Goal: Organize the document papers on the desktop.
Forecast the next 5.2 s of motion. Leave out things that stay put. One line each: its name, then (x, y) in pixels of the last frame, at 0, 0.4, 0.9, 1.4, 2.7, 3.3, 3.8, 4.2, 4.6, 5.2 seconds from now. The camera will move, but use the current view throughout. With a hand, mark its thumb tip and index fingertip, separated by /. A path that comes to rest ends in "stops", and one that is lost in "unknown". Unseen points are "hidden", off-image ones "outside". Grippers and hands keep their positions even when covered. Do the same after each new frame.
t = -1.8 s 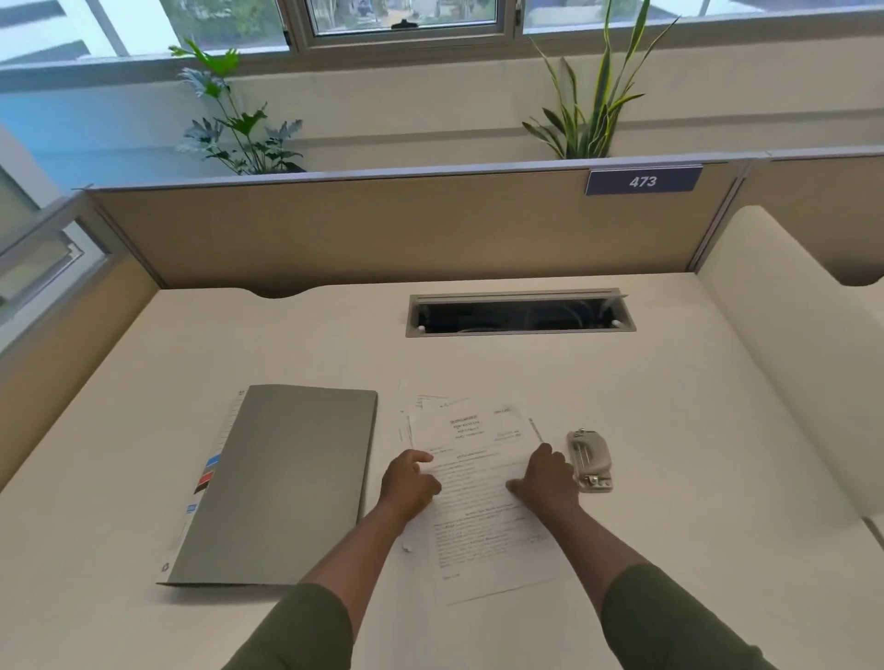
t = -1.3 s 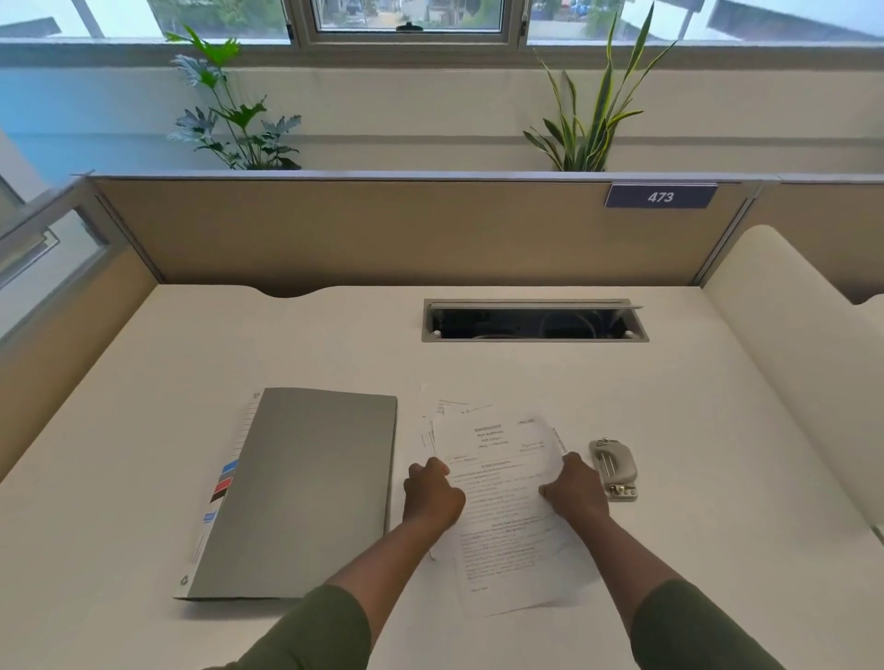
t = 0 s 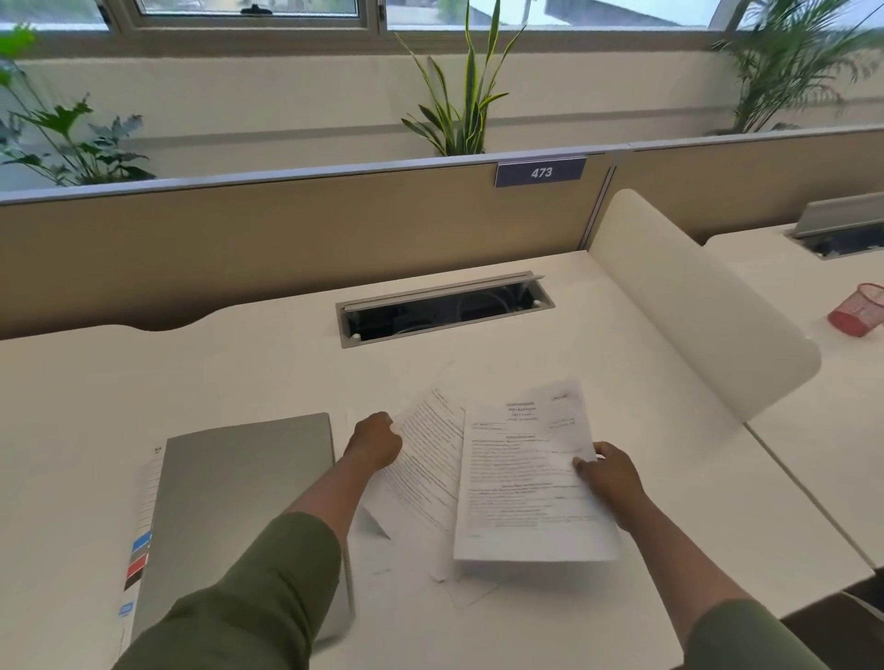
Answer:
stack of printed papers: (528, 477) (461, 484) (402, 479) (364, 485) (405, 484) (414, 475) (413, 484) (360, 487) (342, 493) (377, 492)
left hand: (389, 437)/(392, 431) (383, 475)/(400, 471) (349, 490)/(342, 478) (308, 517)/(309, 496) (350, 514)/(355, 485) (375, 482)/(385, 482) (369, 491)/(368, 468) (319, 491)/(315, 465) (299, 501)/(296, 475) (335, 500)/(329, 475)
right hand: (576, 462)/(576, 455) (517, 476)/(516, 464) (491, 472)/(507, 450) (490, 481)/(527, 453) (487, 445)/(467, 441) (461, 445)/(445, 424) (475, 453)/(463, 444) (462, 477)/(491, 446) (499, 470)/(511, 450) (490, 465)/(487, 451)

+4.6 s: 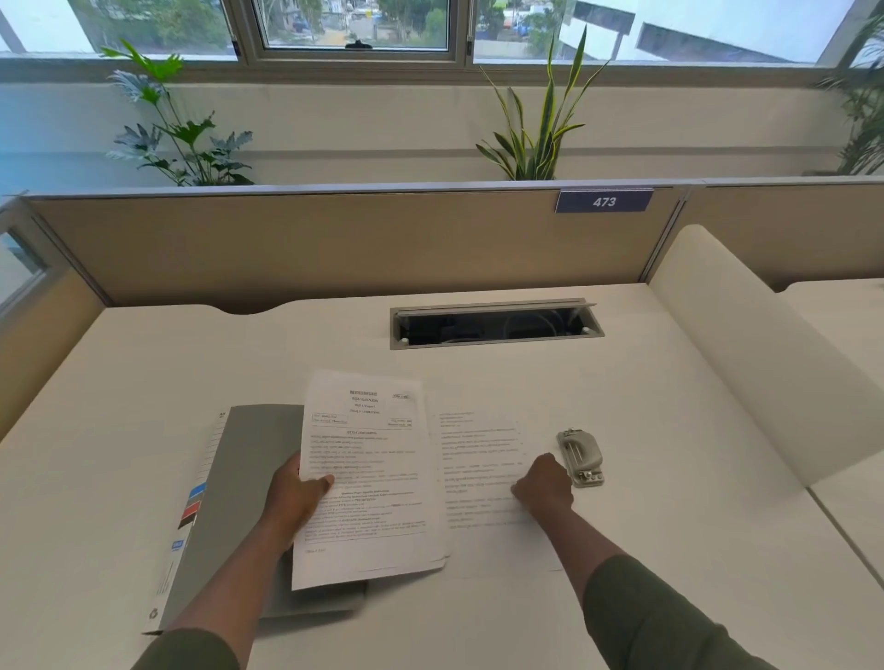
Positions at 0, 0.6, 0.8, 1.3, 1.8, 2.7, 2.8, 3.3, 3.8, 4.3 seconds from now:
stack of printed papers: (370, 478) (402, 483) (425, 485) (452, 477) (455, 425) (463, 412) (466, 408) (458, 411) (445, 410) (458, 428)
left hand: (331, 479)/(332, 455) (363, 483)/(361, 460) (388, 488)/(384, 466) (409, 472)/(407, 460) (415, 428)/(412, 416) (424, 414)/(414, 401) (424, 409)/(414, 398) (418, 414)/(411, 406) (407, 419)/(404, 411) (392, 424)/(386, 414)
right hand: (524, 487)/(539, 470) (515, 480)/(514, 466) (513, 476)/(499, 453) (507, 434)/(488, 442) (503, 428)/(497, 413) (501, 420)/(499, 411) (504, 419)/(503, 410) (506, 427)/(510, 424) (501, 454)/(505, 443) (511, 452)/(515, 431)

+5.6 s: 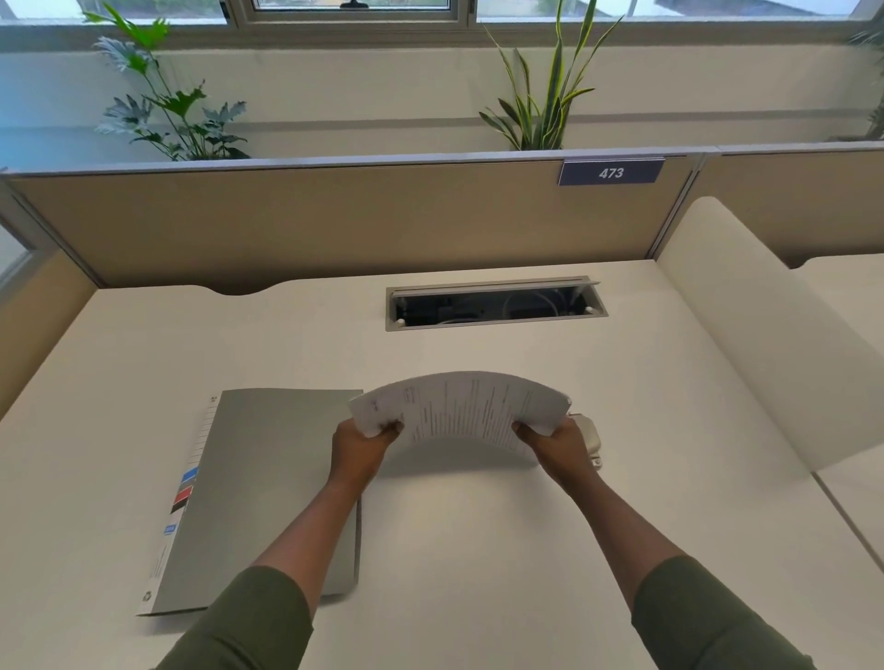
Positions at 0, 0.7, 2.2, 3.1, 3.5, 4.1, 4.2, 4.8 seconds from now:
stack of printed papers: (460, 412) (445, 431) (454, 455) (450, 399) (447, 405) (443, 401) (447, 408) (440, 429)
left hand: (401, 425)/(392, 412) (389, 454)/(383, 432) (390, 454)/(399, 448) (412, 417)/(409, 403) (419, 423)/(407, 412) (422, 423)/(408, 408) (421, 424)/(409, 405) (418, 440)/(409, 419)
right hand: (514, 424)/(517, 412) (505, 433)/(504, 419) (501, 454)/(491, 426) (494, 408)/(493, 394) (483, 415)/(480, 400) (483, 411)/(481, 401) (482, 417)/(480, 401) (487, 429)/(500, 401)

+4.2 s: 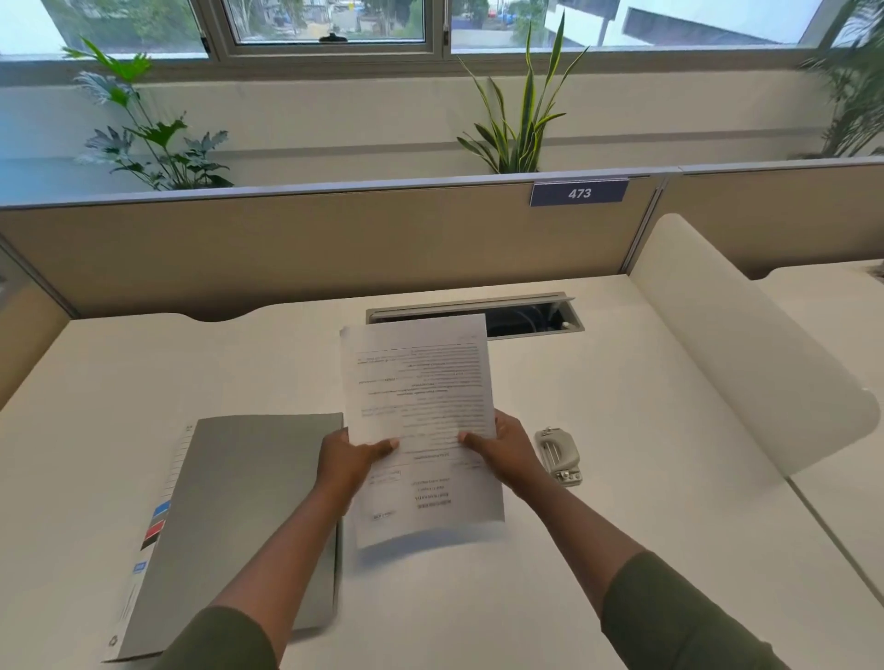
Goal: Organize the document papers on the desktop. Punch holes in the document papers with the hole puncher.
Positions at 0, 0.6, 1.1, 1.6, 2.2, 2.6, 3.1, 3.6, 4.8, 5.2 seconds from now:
stack of printed papers: (424, 428) (418, 450) (420, 461) (418, 465) (407, 473) stops
metal hole puncher: (558, 456) (558, 456) (557, 454) (556, 453) (507, 465) (486, 472) (477, 470) (479, 472) (475, 467) (475, 466)
left hand: (398, 445)/(386, 427) (396, 461)/(387, 441) (396, 467)/(386, 450) (395, 472)/(385, 452) (382, 486)/(375, 464) stops
right hand: (459, 436)/(458, 420) (465, 448)/(478, 419) (533, 443)/(534, 435) (551, 446)/(562, 459) (512, 461)/(504, 458) (493, 470)/(478, 459) (481, 464)/(464, 450) (477, 459)/(469, 460) (472, 454)/(469, 459) (471, 450)/(477, 461)

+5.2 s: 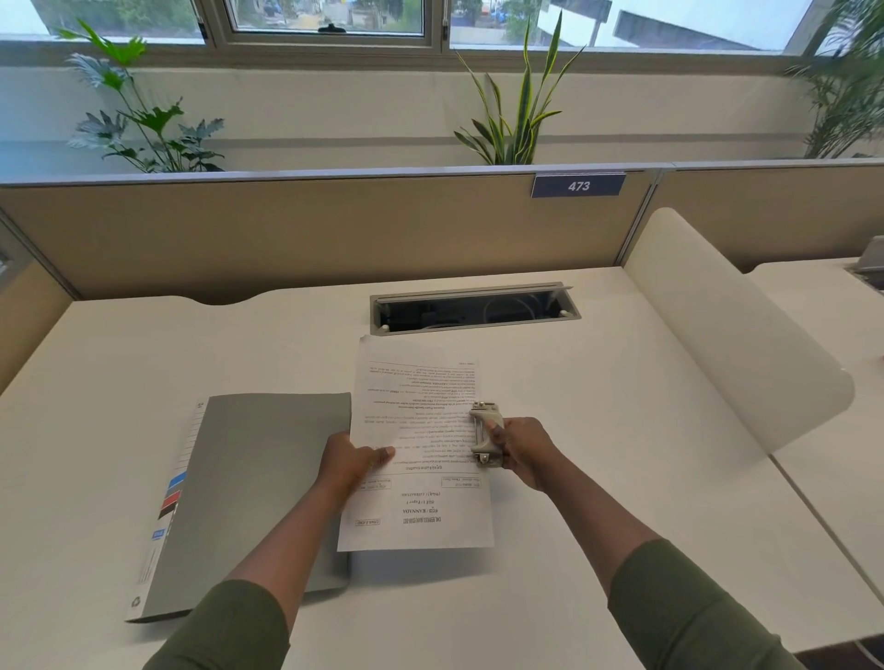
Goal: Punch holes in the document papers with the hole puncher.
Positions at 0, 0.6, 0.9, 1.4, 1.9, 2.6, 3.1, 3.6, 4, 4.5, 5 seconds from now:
stack of printed papers: (418, 445) (418, 443) (419, 441) (419, 440) (414, 445) (433, 466) (459, 464) (461, 452) (458, 451) (457, 456) (469, 450)
metal hole puncher: (486, 434) (488, 435) (488, 434) (498, 434) (550, 433) stops
grey ring binder folder: (250, 497) (250, 497) (250, 497) (250, 497) (250, 497) (250, 497) (250, 497) (250, 497) (250, 497) (250, 497) (211, 506)
left hand: (393, 456)/(382, 438) (391, 454)/(384, 435) (392, 450)/(384, 431) (392, 448)/(385, 429) (391, 446)/(387, 426) (411, 435)/(419, 422) (436, 425)/(445, 408) (412, 479)/(404, 430) (411, 509)/(406, 473) (409, 501)/(403, 466) (248, 474)/(237, 445)
right hand: (479, 423)/(485, 433) (486, 432)/(485, 432) (487, 434)/(482, 434) (494, 429)/(486, 428) (536, 420)/(549, 436) (519, 356)/(522, 373) (483, 422)/(483, 423) (501, 453)/(505, 453) (502, 457)/(505, 458) (512, 453)/(513, 443) (345, 495)/(363, 476)

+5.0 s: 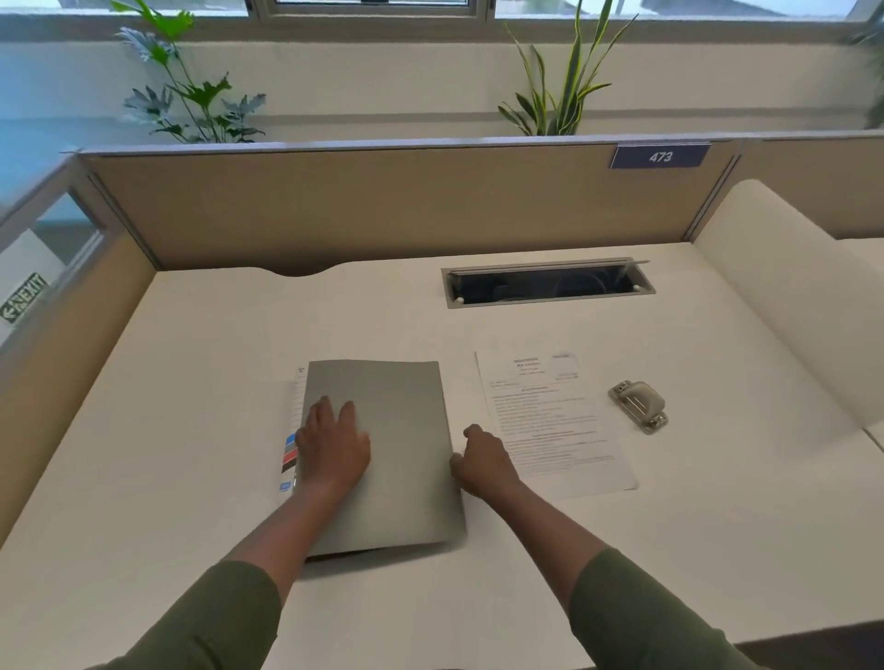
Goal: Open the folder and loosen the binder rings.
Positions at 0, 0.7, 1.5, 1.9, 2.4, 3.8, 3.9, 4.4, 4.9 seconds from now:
grey ring binder folder: (376, 453) (370, 455) (458, 422) (479, 446) (382, 451) (325, 425) (323, 423) (313, 417) (316, 420)
left hand: (362, 434)/(347, 406) (345, 428)/(311, 410) (384, 401)/(364, 403) (390, 309)/(388, 341) (247, 362)/(242, 362) (376, 469)/(362, 457) (377, 471)/(374, 461) (371, 455)/(379, 461) (368, 461)/(374, 467)
right hand: (456, 456)/(467, 439) (460, 441)/(462, 442) (476, 364)/(483, 373) (376, 350)/(379, 347) (397, 446)/(394, 439) (391, 461)/(392, 462) (390, 462)/(393, 462) (391, 457)/(390, 461) (397, 457)/(396, 463)

